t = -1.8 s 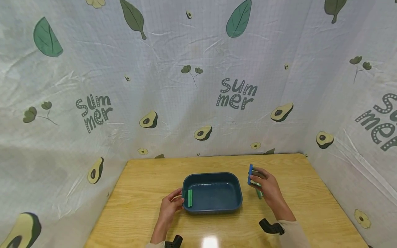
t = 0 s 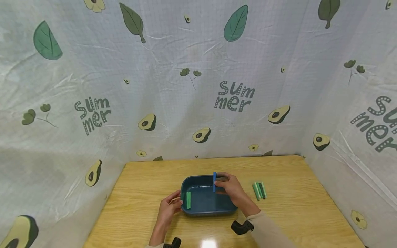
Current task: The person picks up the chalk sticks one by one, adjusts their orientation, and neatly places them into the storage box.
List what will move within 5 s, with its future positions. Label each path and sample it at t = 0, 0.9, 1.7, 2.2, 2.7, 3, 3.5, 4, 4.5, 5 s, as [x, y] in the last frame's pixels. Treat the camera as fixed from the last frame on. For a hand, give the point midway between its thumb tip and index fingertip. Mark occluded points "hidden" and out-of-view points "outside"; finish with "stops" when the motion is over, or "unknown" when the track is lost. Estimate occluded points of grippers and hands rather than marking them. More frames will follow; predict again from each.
blue chalk stick: [215, 182] [201, 191] [197, 196] [194, 198] [193, 200] stops
right hand: [213, 178] [199, 188] [194, 194] [193, 195] [193, 194] [193, 191] [200, 185] [207, 183] [222, 181] [238, 180]

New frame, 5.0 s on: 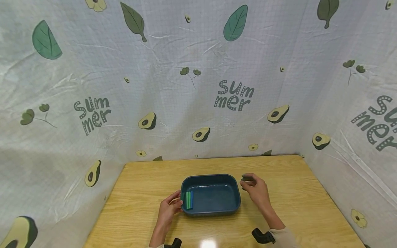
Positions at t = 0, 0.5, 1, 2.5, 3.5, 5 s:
right hand: [238, 179] [251, 182] [260, 184] [265, 189] [263, 189] [262, 185]

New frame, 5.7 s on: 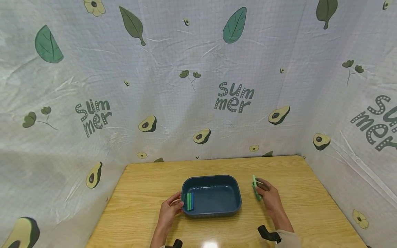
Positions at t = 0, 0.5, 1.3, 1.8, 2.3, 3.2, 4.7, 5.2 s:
pale green chalk stick: [254, 184] [249, 183] [228, 180] [215, 182] [206, 187] [200, 196] [195, 201] [195, 201]
right hand: [255, 182] [249, 178] [228, 176] [213, 178] [205, 184] [197, 193] [198, 189] [207, 183]

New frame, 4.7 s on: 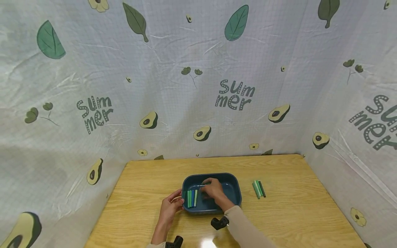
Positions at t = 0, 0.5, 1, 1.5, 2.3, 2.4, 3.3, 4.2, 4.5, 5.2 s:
right hand: [198, 186] [208, 180] [219, 178] [232, 177] [257, 180] [259, 180] [264, 185] stops

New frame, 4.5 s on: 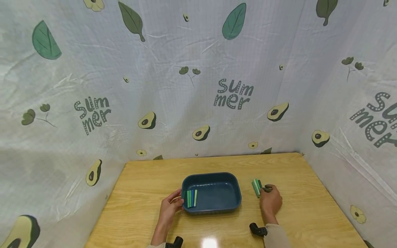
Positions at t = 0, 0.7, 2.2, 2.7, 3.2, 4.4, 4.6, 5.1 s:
dark gray-green chalk stick: [261, 187] [262, 187] [260, 184] [257, 183] [251, 182] [224, 180] [221, 181] [212, 186]
right hand: [262, 187] [263, 187] [260, 182] [256, 179] [250, 177] [223, 176] [219, 178] [210, 183]

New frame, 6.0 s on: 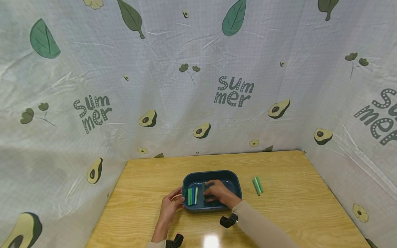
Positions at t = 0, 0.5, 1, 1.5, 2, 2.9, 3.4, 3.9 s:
right hand: [202, 189] [201, 191] [203, 188] [212, 180] [226, 176] [252, 180] [259, 179] [261, 181]

